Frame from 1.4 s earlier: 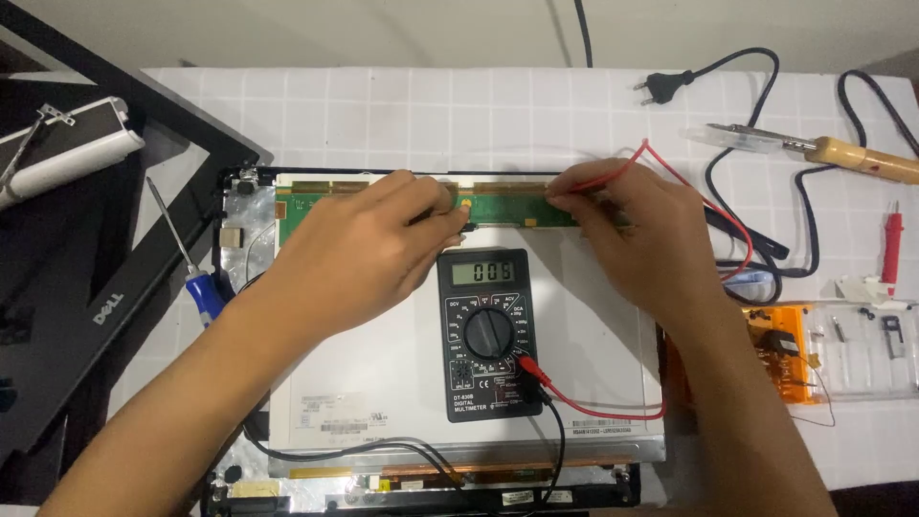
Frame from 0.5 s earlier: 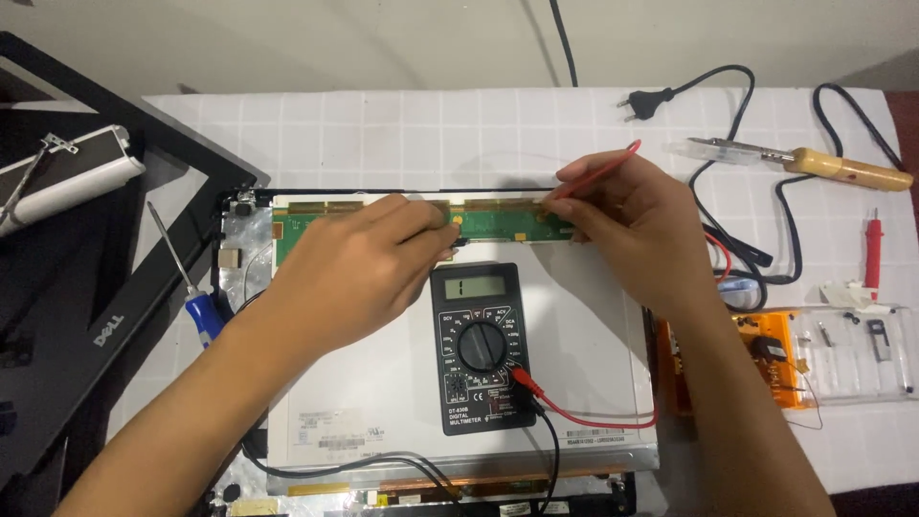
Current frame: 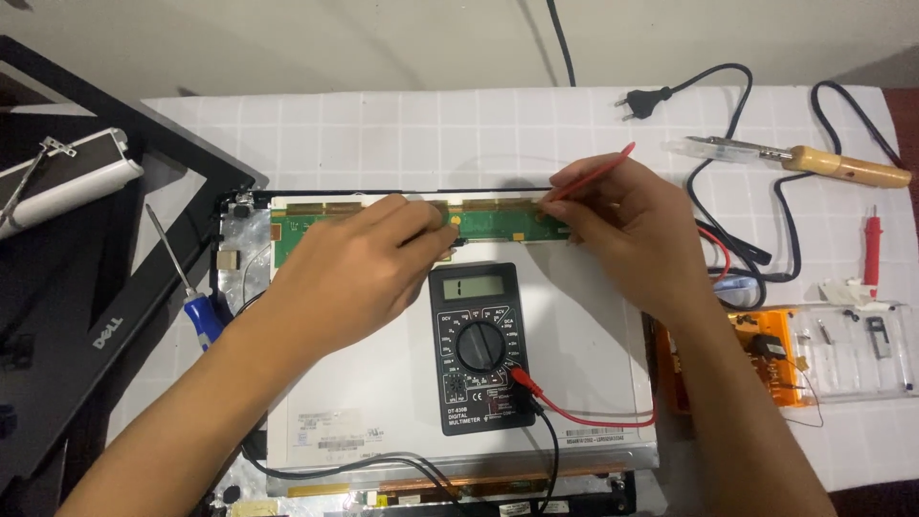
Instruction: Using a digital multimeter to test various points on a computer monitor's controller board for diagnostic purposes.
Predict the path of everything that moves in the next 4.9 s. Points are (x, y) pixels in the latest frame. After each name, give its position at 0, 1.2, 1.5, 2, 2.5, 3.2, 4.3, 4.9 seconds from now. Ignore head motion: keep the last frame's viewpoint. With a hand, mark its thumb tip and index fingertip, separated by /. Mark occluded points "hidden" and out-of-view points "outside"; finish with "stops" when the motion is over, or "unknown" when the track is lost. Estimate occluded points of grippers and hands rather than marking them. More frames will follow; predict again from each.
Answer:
right hand: (554, 205)/(553, 188) (549, 212)/(546, 204) (550, 213)/(547, 203) (546, 213)/(548, 206) (545, 215)/(548, 207) (550, 209)/(549, 200) (544, 217)/(546, 210) (542, 215)/(546, 209)

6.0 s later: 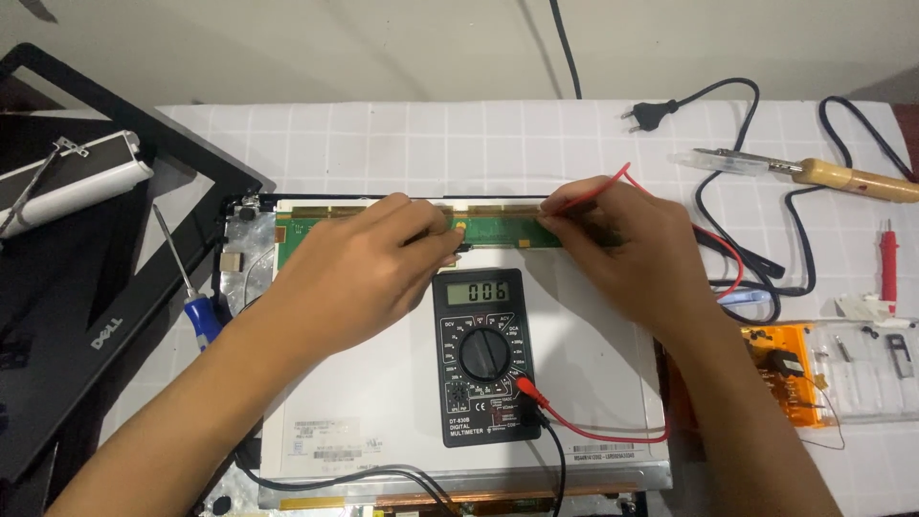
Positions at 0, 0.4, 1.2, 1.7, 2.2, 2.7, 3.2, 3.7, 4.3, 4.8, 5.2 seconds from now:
red multimeter test lead: (592, 194) (592, 193) (614, 165) (612, 166) (612, 165) (605, 171) (603, 173) (602, 174) (589, 190) stops
black multimeter probe: (461, 247) (461, 248) (444, 215) (406, 168) (453, 239) stops
left hand: (443, 246)/(448, 243) (442, 247)/(449, 242) (437, 226)/(441, 211) (394, 171)/(410, 159) (443, 241)/(456, 233) (439, 242)/(453, 238) stops
right hand: (553, 223)/(554, 214) (552, 221)/(552, 212) (564, 199)/(575, 197) (564, 199)/(572, 200) (564, 200)/(569, 197) (561, 207)/(566, 193) (560, 208)/(566, 199) (560, 208)/(564, 197) (550, 221)/(550, 217) (553, 217)/(555, 215) (555, 217)/(557, 220)

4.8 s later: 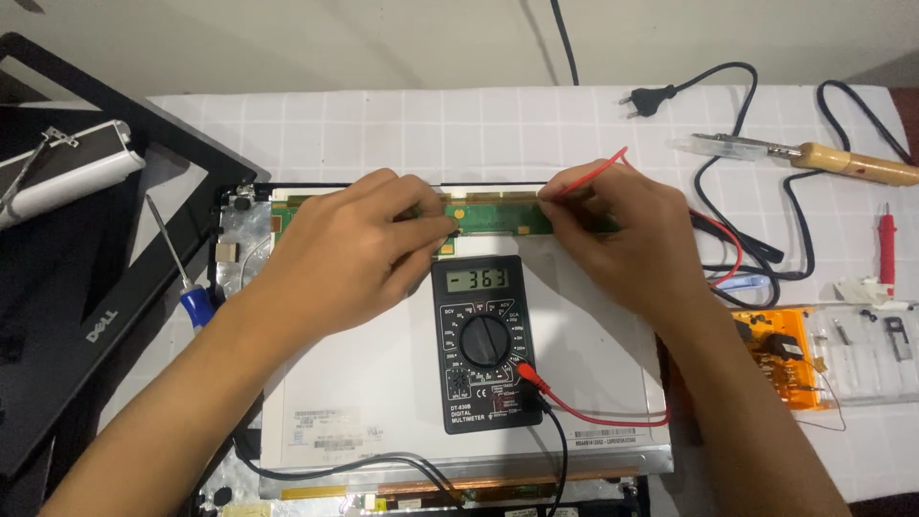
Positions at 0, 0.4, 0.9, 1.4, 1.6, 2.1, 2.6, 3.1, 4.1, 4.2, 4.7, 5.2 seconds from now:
red multimeter test lead: (589, 177) (590, 174) (605, 161) (595, 169) (590, 175) (588, 176) (589, 174) (591, 172) (603, 161) (604, 161) (601, 162) (589, 175)
right hand: (551, 206)/(554, 204) (554, 205)/(556, 208) (559, 189)/(563, 183) (553, 198)/(556, 199) (554, 207)/(558, 211) (552, 202)/(564, 210) (552, 205)/(556, 210) (553, 203)/(560, 212) (559, 191)/(564, 194) (560, 193)/(565, 195) (555, 195)/(562, 195) (551, 209)/(558, 219)

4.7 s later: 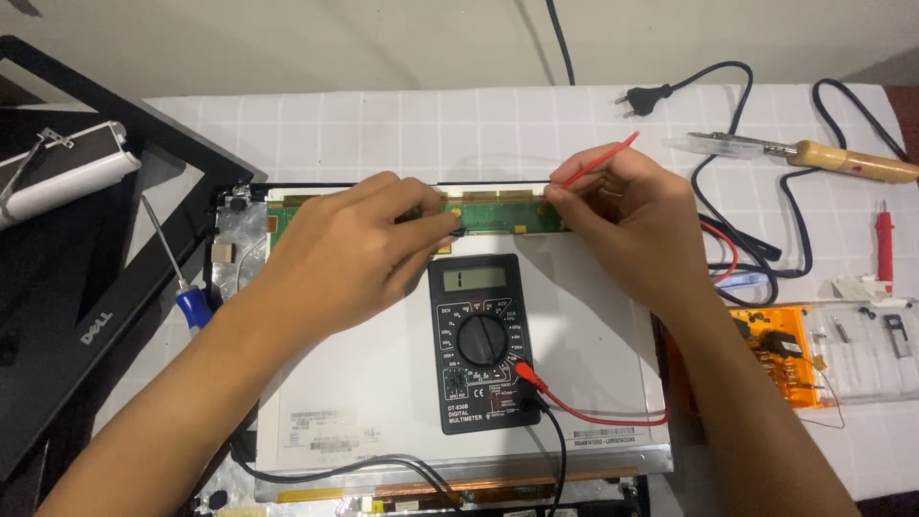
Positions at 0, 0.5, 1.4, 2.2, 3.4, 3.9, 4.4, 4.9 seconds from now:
red multimeter test lead: (599, 161) (588, 174) (589, 171) (589, 170) (592, 171) (610, 150) (627, 145) (578, 192)
right hand: (554, 194)/(561, 194) (550, 208)/(557, 218) (549, 205)/(550, 205) (548, 202)/(549, 205) (548, 201)/(547, 203) (563, 183)/(567, 172) (574, 169)/(579, 166) (535, 224)/(534, 211)

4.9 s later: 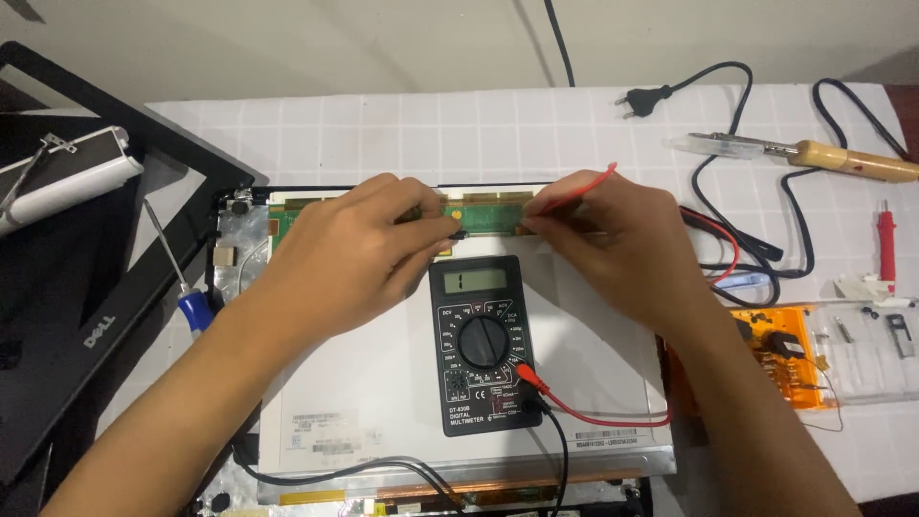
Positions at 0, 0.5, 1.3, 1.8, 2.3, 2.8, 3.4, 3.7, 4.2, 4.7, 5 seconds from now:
red multimeter test lead: (577, 192) (572, 199) (505, 168) (509, 175) (503, 184) (501, 184) (503, 181) (744, 46) (715, 136) (688, 147) (687, 150)
right hand: (535, 225)/(534, 212) (533, 225)/(530, 215) (479, 197)/(469, 198) (481, 197)/(467, 199) (475, 201)/(469, 208) (477, 201)/(463, 208) (469, 202)/(462, 205) (672, 75)/(692, 53) (659, 170)/(664, 155) (643, 183)/(644, 169) (645, 179)/(642, 170)

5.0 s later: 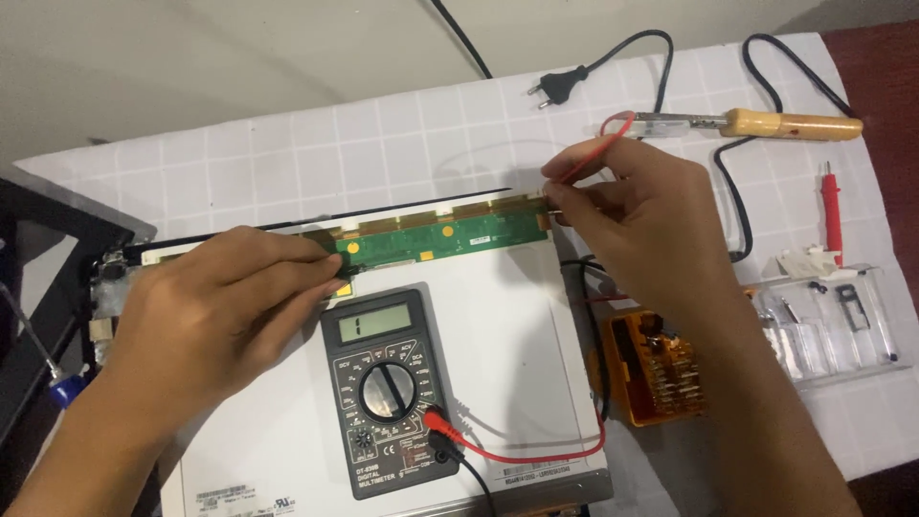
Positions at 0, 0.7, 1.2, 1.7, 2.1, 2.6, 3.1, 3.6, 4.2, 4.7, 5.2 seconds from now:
red multimeter test lead: (595, 154) (586, 162) (581, 169) (580, 169) (600, 154) (579, 166) (568, 178) (512, 206) (397, 230) (402, 252) (395, 226)
black multimeter probe: (345, 271) (345, 270) (344, 270) (343, 269) (287, 251) (269, 240) (316, 238) (346, 257) stops
left hand: (330, 287)/(334, 272) (326, 282)/(331, 267) (328, 279)/(330, 270) (327, 279)/(332, 271) (289, 263)/(293, 232) (280, 249)/(297, 236) (298, 245)/(328, 233) (320, 251)/(350, 245) (307, 243)/(345, 245) (301, 244)/(338, 247) (305, 245)/(333, 248)
right hand: (555, 190)/(550, 180) (551, 192)/(545, 178) (546, 201)/(544, 190) (548, 198)/(540, 187) (559, 193)/(555, 181) (529, 201)/(534, 193) (523, 215)/(522, 203) (477, 247)/(475, 229) (371, 253)/(356, 257) (373, 260)/(354, 281) (371, 250)/(355, 249)

